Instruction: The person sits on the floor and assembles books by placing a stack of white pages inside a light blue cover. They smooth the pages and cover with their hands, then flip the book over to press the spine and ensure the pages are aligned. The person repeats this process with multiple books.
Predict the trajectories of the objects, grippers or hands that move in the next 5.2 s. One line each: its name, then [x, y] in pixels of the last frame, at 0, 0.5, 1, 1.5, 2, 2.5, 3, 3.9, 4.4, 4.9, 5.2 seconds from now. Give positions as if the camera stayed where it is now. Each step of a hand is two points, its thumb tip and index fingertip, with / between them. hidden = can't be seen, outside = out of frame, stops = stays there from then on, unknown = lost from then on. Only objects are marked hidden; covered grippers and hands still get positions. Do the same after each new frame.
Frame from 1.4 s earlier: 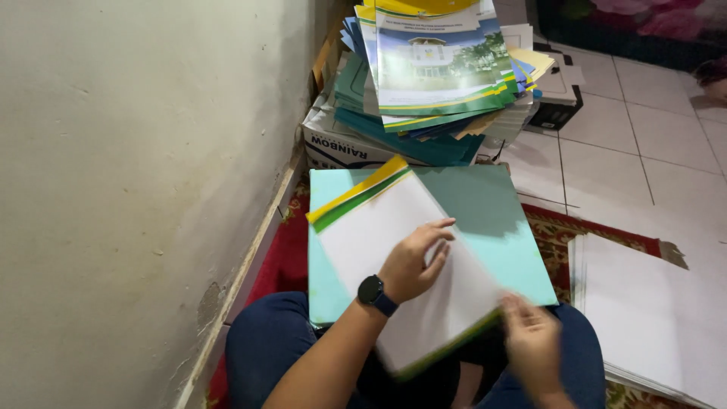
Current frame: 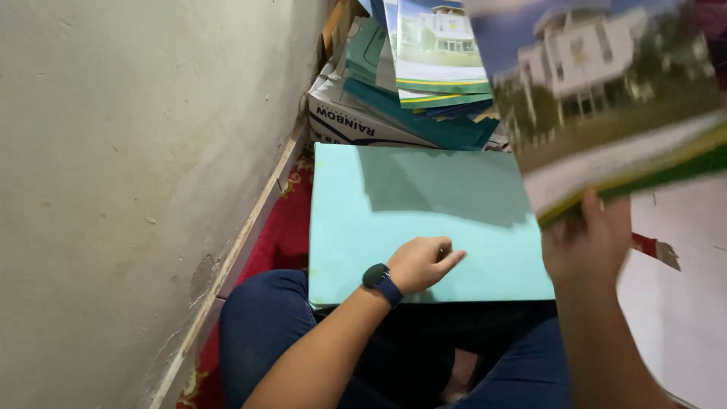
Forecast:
printed folder with green and yellow trim: [602, 91] [473, 30] [466, 67] stops
printed folder with green and yellow trim: [684, 329] [684, 329] [684, 329] [684, 329] [684, 329] [684, 329] [666, 324] [658, 328] [663, 324] [529, 223] [488, 239]
left hand: [463, 254]/[442, 266] [453, 253]/[437, 256] [404, 214]/[446, 213] [485, 270]/[501, 258] [491, 286]/[490, 280] [493, 288]/[492, 284] [493, 290]/[491, 287] [497, 289]/[493, 286] [492, 291]/[493, 286] [430, 250]/[441, 250] [380, 244]/[379, 268]
right hand: [581, 191]/[603, 162] [480, 77]/[483, 78] [404, 317]/[416, 264] [491, 320]/[481, 301] [588, 342]/[594, 335] [566, 343]/[582, 341] [571, 344]/[582, 344] [574, 358]/[552, 355] [623, 340]/[616, 341] [456, 386]/[429, 371] [438, 358]/[429, 344]

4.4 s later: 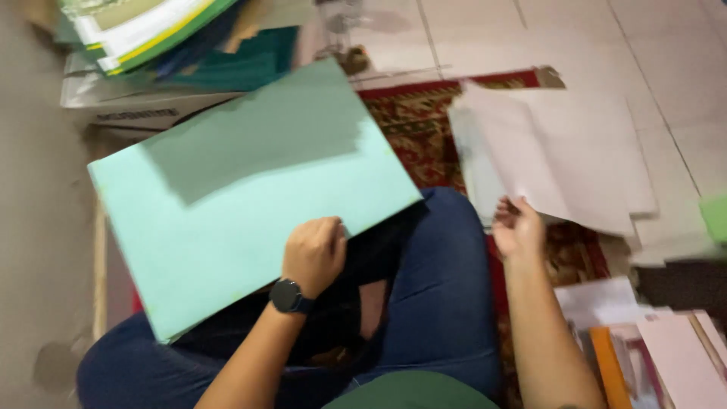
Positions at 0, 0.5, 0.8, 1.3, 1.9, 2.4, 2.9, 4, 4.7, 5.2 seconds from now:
printed folder with green and yellow trim: [551, 159] [334, 144] [305, 181] [315, 172] [261, 193] [252, 220] [252, 239] [265, 235] [278, 231] [268, 230]
left hand: [341, 229]/[340, 224] [223, 237]/[249, 224] [179, 254]/[189, 280] [167, 260]/[171, 283] [169, 265]/[182, 280] [155, 288]/[169, 294] [242, 181]/[227, 152] [222, 184]/[190, 155] [220, 173]/[192, 154] [209, 176]/[179, 158]
right hand: [516, 195]/[512, 199] [326, 346]/[312, 336] [333, 311]/[327, 299] [453, 169]/[446, 167] [279, 396]/[268, 318] [303, 257]/[299, 227] [317, 247]/[291, 221] [254, 202]/[239, 171] [228, 172]/[207, 144] [276, 219]/[259, 187]

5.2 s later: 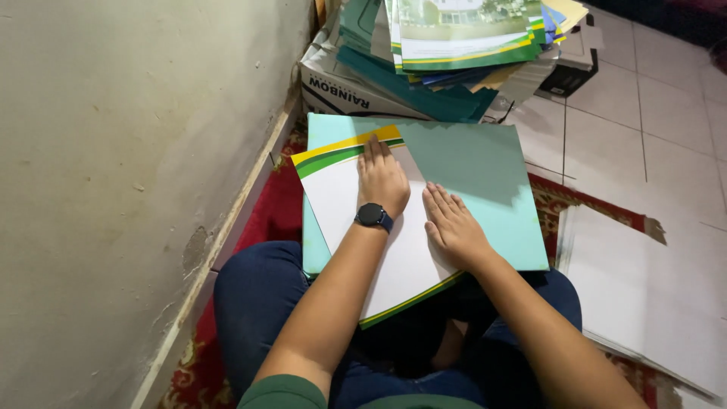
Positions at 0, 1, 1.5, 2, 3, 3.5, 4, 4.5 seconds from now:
left hand: [397, 166]/[383, 142] [395, 173]/[384, 147] [404, 161]/[383, 145] [407, 165]/[385, 145] [406, 174]/[400, 148] [404, 153]/[393, 129] [403, 154]/[394, 131] [391, 156]/[388, 129]
right hand: [425, 225]/[423, 193] [425, 229]/[420, 198] [386, 172]/[378, 141] [409, 205]/[406, 177] [424, 213]/[423, 183] [437, 252]/[433, 220] [427, 235]/[427, 205] [395, 170]/[391, 140]

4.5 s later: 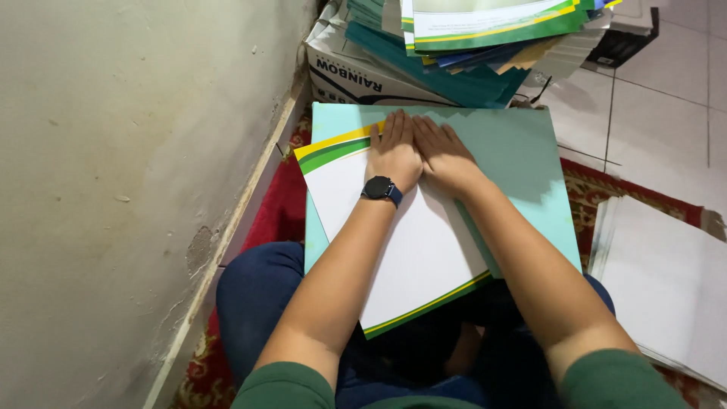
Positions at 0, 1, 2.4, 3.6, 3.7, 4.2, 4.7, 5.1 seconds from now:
printed folder with green and yellow trim: [393, 225] [394, 227] [555, 270] outside [503, 30] stops
stack of white unfolded sheets: [668, 290] [668, 290] [668, 290] [668, 290] [668, 290] [668, 290] [691, 296] [707, 294]
left hand: [410, 148]/[407, 117] [416, 140]/[409, 115] [504, 381]/[498, 327] [458, 26]/outside [464, 39]/outside [625, 277]/[636, 260] [548, 331]/[575, 335] [545, 343]/[565, 352]
right hand: [415, 163]/[411, 129] [432, 200]/[432, 168] [538, 353]/[502, 314] unknown

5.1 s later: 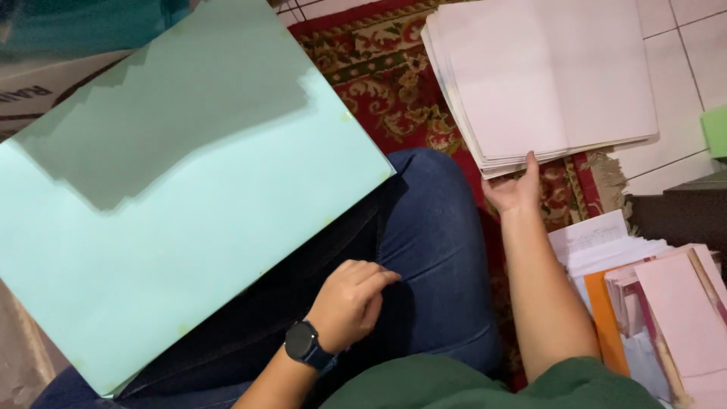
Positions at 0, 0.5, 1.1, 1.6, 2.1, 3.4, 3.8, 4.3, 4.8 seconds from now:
stack of white unfolded sheets: [548, 80] [552, 75] [535, 130] [550, 145] [282, 206] [235, 189] [238, 178] stops
printed folder with green and yellow trim: hidden hidden hidden hidden hidden [189, 232] [203, 232] [31, 310] [135, 294]
left hand: [376, 284]/[399, 279] [464, 205]/[459, 194] [483, 167]/[463, 139] [515, 280]/[506, 210] outside/[66, 393] [209, 348]/[148, 325] [265, 338]/[239, 299] [78, 402]/[126, 323] outside
right hand: [530, 148]/[506, 149] [532, 134]/[521, 146] [535, 207]/[517, 205] [546, 234]/[546, 212] [381, 250]/[393, 211] [385, 190]/[409, 148] [401, 190]/[403, 155] outside [236, 291]/[218, 241]

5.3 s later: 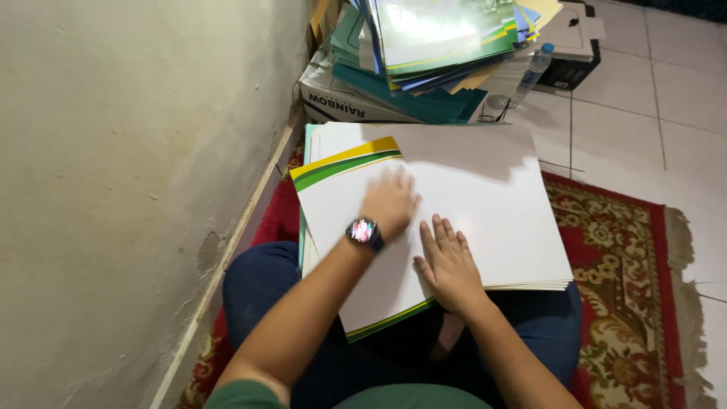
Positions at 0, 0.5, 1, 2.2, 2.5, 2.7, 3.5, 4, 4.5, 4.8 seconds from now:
printed folder with green and yellow trim: [366, 239] [376, 242] [375, 237] [384, 242] [385, 244] [381, 244] [386, 241] [373, 242] stops
left hand: [421, 202]/[414, 189] [397, 177]/[398, 154] [395, 175]/[392, 152] [388, 175]/[381, 149] [388, 177]/[380, 151] [386, 176]/[382, 152] [387, 175]/[380, 148] [394, 178]/[397, 153] [397, 164]/[386, 140] [392, 173]/[383, 155]
right hand: [414, 257]/[423, 225] [398, 207]/[402, 179] [421, 242]/[420, 210] [393, 174]/[391, 147] [399, 187]/[396, 159] [420, 226]/[417, 197] [390, 164]/[390, 139] [431, 245]/[430, 215] [438, 254]/[436, 220] [429, 235]/[430, 204]

